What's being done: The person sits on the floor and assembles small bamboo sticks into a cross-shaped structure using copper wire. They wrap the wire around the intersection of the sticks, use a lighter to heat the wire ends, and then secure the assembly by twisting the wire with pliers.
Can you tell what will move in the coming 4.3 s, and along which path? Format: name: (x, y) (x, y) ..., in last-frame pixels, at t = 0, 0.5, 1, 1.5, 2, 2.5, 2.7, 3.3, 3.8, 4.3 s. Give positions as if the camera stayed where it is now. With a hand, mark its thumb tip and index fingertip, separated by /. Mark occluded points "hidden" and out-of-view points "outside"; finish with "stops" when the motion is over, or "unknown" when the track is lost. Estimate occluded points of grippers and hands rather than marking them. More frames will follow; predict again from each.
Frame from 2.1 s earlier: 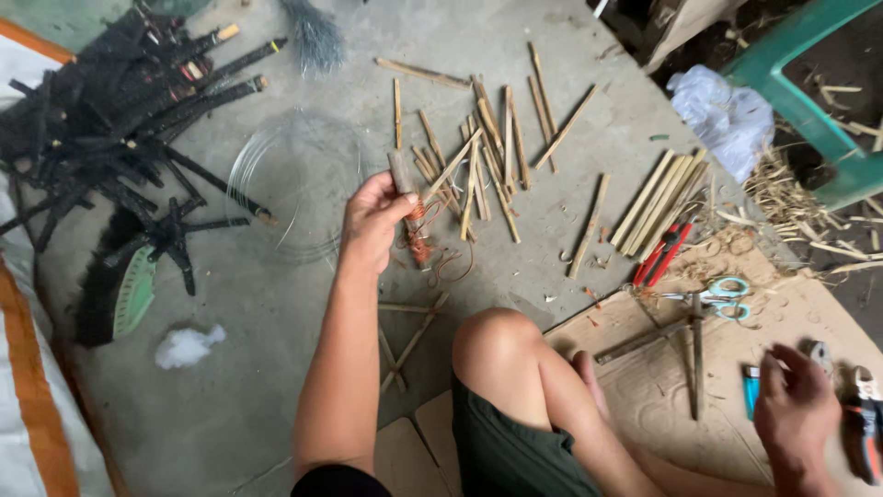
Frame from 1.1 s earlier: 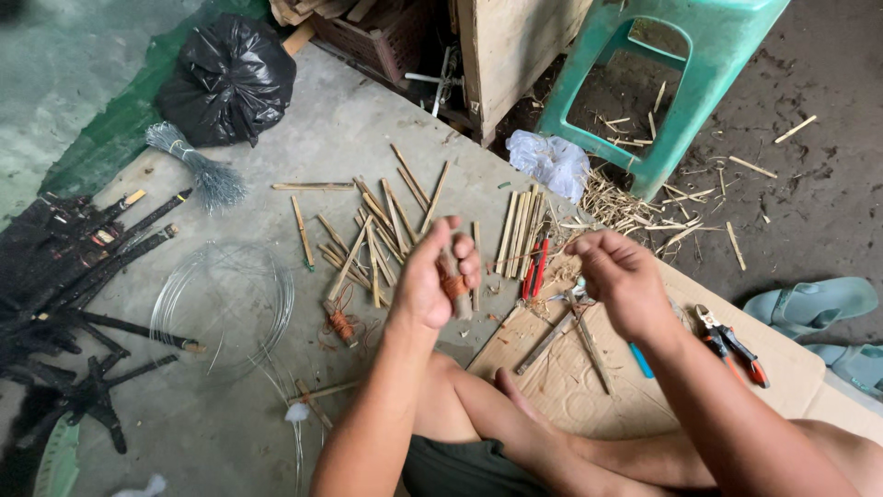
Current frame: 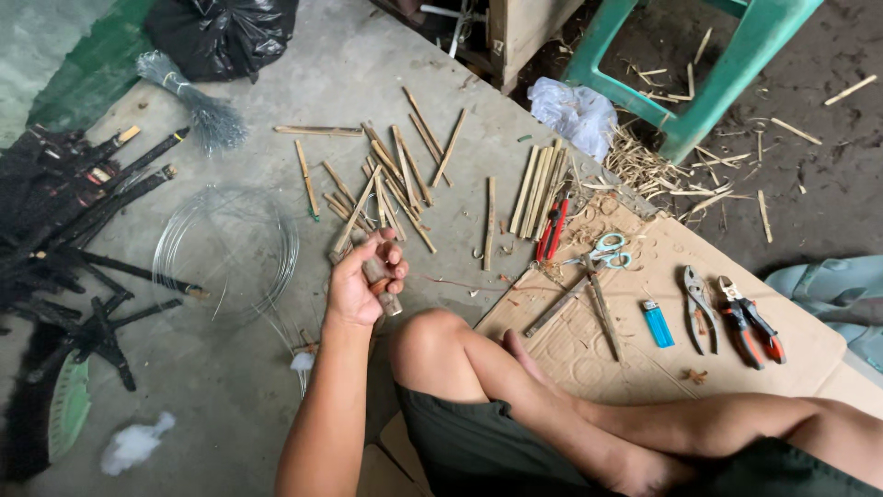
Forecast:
short thick wooden spool stick: (378, 277) (561, 299) (443, 273) (641, 322) (456, 274) (392, 254) (425, 236) (392, 270) (404, 273) (404, 273)
length of copper-colored wire: (476, 287) (589, 358) (787, 295) (809, 361) (695, 290) (683, 380) (681, 366) (653, 369) (616, 355) (635, 359)
left hand: (375, 241)/(392, 234) (585, 292)/(593, 286) (448, 280)/(459, 253) (663, 342)/(668, 328) (467, 261)/(472, 250) (403, 231)/(412, 227) (423, 214)/(435, 215) (413, 244)/(399, 236) outside/(654, 484) (576, 286)/(582, 281)
right hand: (760, 297)/(753, 280) (601, 349)/(582, 300) outside (679, 379)/(659, 335) (846, 285)/(830, 284) (739, 334)/(731, 333) (736, 343)/(728, 340) (695, 350)/(688, 339) (655, 351)/(655, 343) (681, 338)/(682, 326)

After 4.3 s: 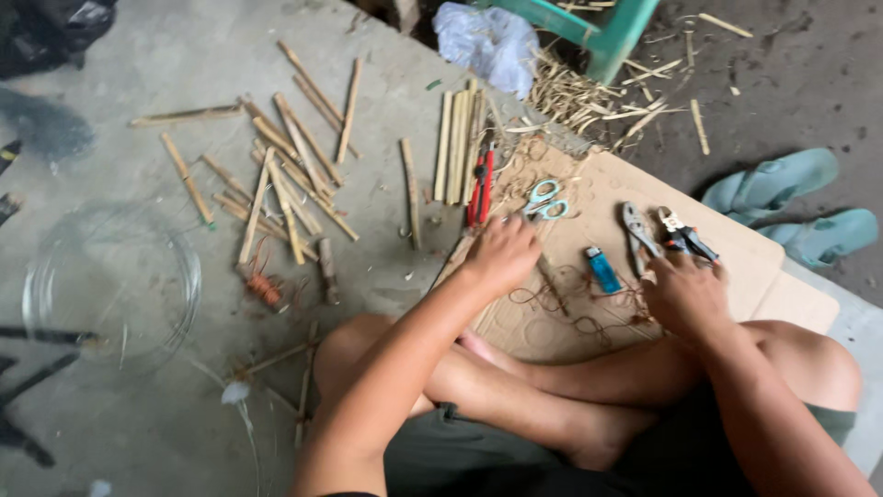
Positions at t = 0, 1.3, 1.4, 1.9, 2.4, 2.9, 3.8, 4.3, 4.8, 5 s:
length of copper-colored wire: (600, 315) (626, 311) stops
tied pair of bamboo sticks: (538, 265) (517, 264) (504, 250) (355, 215) (410, 233) (508, 264) (494, 277) (492, 281) (484, 276) (484, 273)
single bamboo stick: (411, 193) (411, 193) (411, 193) (420, 184) (472, 159) (522, 218) (521, 243) (519, 246) (507, 238) (505, 234)
left hand: (531, 249)/(538, 242) (505, 250)/(502, 241) (480, 238)/(476, 228) (330, 209)/(331, 201) (387, 216)/(385, 198) (504, 239)/(516, 230) (493, 249)/(504, 234) (496, 231)/(505, 228) (488, 209)/(494, 219) (484, 206)/(491, 214)
right hand: (644, 282)/(644, 268) (611, 254)/(595, 237) (587, 240)/(570, 223) (450, 216)/(459, 211) (504, 186)/(507, 183) (551, 237)/(561, 238) (544, 261)/(553, 265) (541, 265)/(554, 267) (556, 246)/(548, 260) (561, 267)/(547, 261)

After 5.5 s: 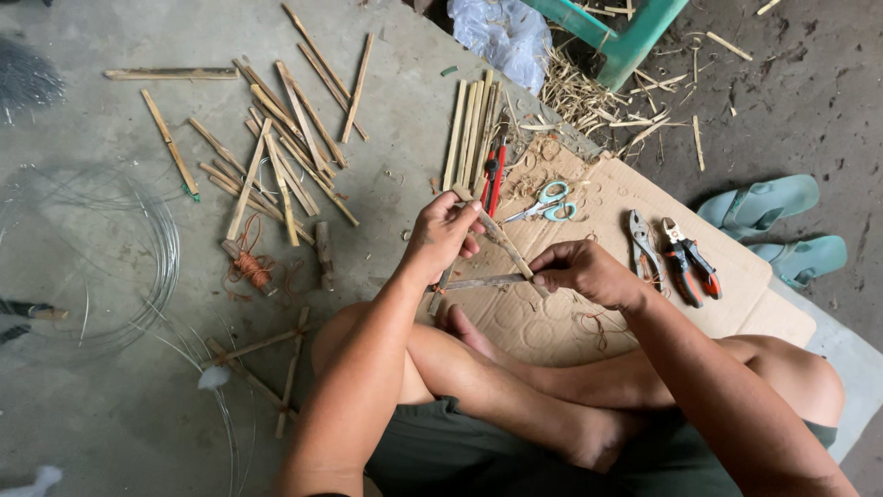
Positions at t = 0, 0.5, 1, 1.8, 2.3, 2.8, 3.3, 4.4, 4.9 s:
tied pair of bamboo sticks: (462, 272) (459, 275) (455, 279) (459, 278) (456, 279) (469, 287) (493, 332) (478, 309) (497, 297)
single bamboo stick: (502, 240) (500, 247) (497, 246) (496, 241) (494, 242) (519, 274) (540, 337) (531, 296) (534, 280)
left hand: (477, 205)/(480, 206) (481, 210)/(484, 218) (475, 208)/(474, 207) (470, 206)/(474, 201) (471, 206)/(474, 205) (527, 227)/(525, 217) (576, 295)/(576, 234) (532, 264)/(530, 262) (532, 252)/(528, 254)
right hand: (539, 282)/(532, 274) (528, 286)/(526, 282) (528, 285)/(525, 279) (538, 283)/(534, 275) (534, 287)/(531, 279) (572, 245)/(557, 237) (598, 288)/(584, 290) (551, 289)/(541, 284) (537, 275)/(532, 274)

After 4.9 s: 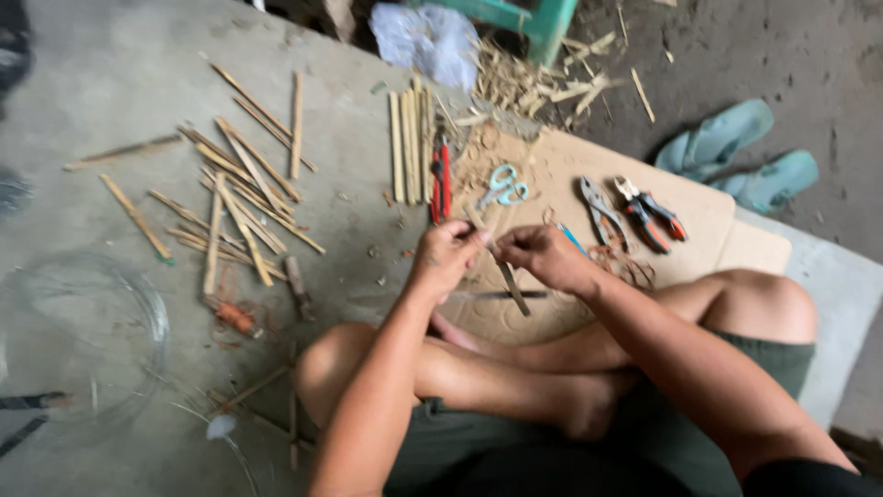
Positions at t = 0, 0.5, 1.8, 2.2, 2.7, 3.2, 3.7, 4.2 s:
length of copper-colored wire: (621, 265) (623, 279) (652, 286) (636, 167) (689, 165) (587, 264) (610, 264) (558, 246)
tied pair of bamboo sticks: (469, 287) (419, 270) (528, 321) (496, 334) (479, 327) (524, 348) (508, 342) (505, 346)
single bamboo stick: (499, 262) (439, 249) (558, 300) (516, 328) (496, 319) (563, 339) (550, 330) (549, 333)
left hand: (488, 237)/(487, 240) (437, 230)/(431, 228) (557, 270)/(560, 262) (488, 278)/(497, 265) (460, 269)/(474, 254) (575, 307)/(576, 298) (565, 305)/(562, 281) (565, 312)/(542, 231)
right hand: (501, 256)/(498, 257) (608, 212)/(604, 210) (590, 240)/(571, 226) (736, 141)/(720, 145) (857, 137)/(849, 134) (578, 285)/(558, 272) (599, 238)/(574, 229) (578, 242)/(569, 237)

